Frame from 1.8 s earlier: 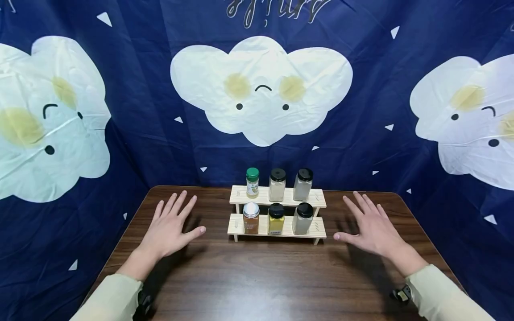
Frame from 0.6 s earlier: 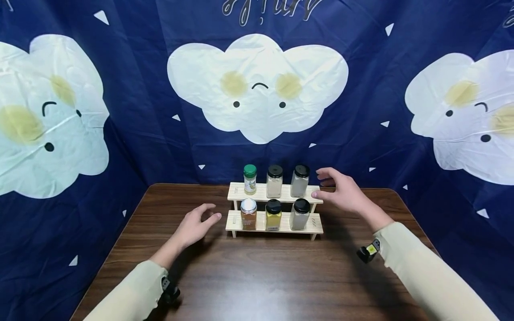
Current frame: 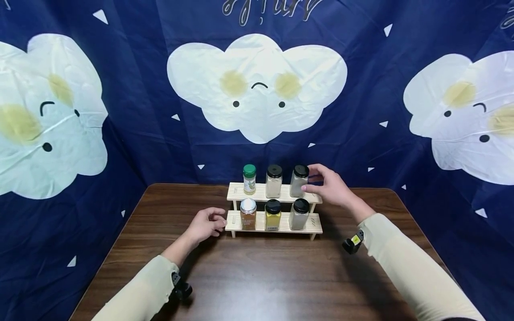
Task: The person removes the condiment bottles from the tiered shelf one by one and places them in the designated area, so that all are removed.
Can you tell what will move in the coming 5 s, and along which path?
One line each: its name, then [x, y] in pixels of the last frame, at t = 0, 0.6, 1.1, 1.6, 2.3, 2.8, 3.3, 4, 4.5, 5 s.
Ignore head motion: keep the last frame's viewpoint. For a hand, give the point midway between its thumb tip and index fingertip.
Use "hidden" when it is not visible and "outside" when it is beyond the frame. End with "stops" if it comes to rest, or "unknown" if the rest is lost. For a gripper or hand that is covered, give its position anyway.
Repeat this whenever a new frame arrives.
black-lidded jar of gray spice: [299, 181] [299, 181] [299, 180] [304, 180] [338, 183] [341, 196] [339, 202] stops
right hand: [299, 178] [298, 178] [296, 178] [303, 177] [336, 180] [340, 194] [338, 201] [338, 201] [338, 201] [342, 195]

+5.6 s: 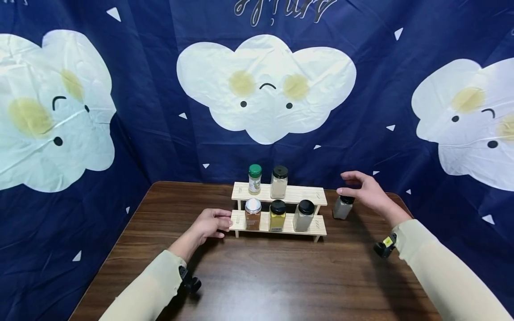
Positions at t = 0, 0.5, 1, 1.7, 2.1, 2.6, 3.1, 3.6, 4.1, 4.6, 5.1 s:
black-lidded jar of cream powder: [279, 182] [279, 182] [279, 182] [279, 182] [279, 182] [278, 182] [285, 179] [309, 171] [344, 173] [370, 182] [370, 195]
right hand: [334, 183] [305, 181] [285, 181] [278, 180] [276, 180] [275, 180] [282, 177] [307, 168] [342, 171] [370, 181] [368, 193]

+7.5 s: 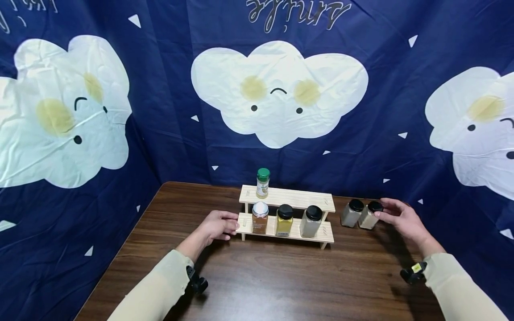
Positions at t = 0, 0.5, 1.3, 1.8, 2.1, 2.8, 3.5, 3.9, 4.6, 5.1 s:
green-capped spice bottle: [263, 183] [263, 183] [263, 183] [263, 183] [263, 183] [263, 182] [262, 183] [266, 179] [291, 174] [324, 173]
right hand: [374, 207] [369, 191] [310, 178] [283, 179] [271, 182] [259, 184] [256, 182] [260, 179] [285, 173] [319, 172]

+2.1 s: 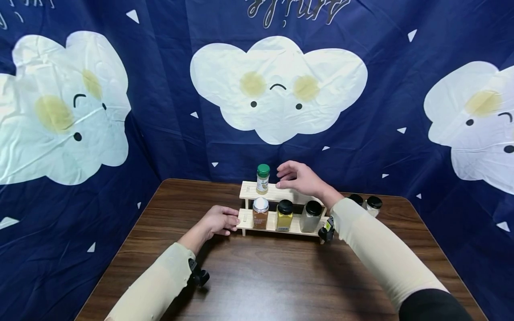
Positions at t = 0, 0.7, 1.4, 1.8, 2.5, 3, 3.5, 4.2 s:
green-capped spice bottle: [263, 178] [263, 178] [262, 179] [266, 175] [291, 169] [323, 169] [354, 174] [391, 183]
right hand: [271, 178] [259, 180] [256, 178] [260, 175] [285, 169] [319, 168] [350, 174] [387, 184]

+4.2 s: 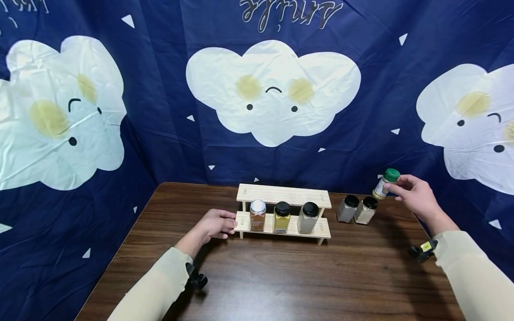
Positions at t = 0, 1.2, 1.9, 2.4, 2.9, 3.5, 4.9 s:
green-capped spice bottle: [386, 184] [385, 212] stops
right hand: [383, 185] [381, 214] [379, 214] [387, 212] [390, 202] [363, 197] [306, 215]

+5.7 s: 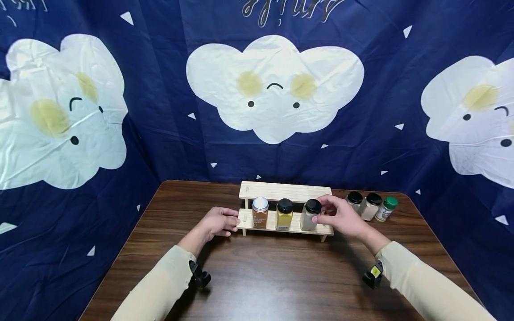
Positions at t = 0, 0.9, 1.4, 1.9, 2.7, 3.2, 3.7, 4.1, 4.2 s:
black-lidded jar of gray-beige spice: [311, 215] [328, 213] [349, 215] [353, 220] stops
right hand: [307, 213] [326, 211] [348, 211] [352, 216] [351, 220] [351, 220] [351, 213] [344, 206] [340, 204]

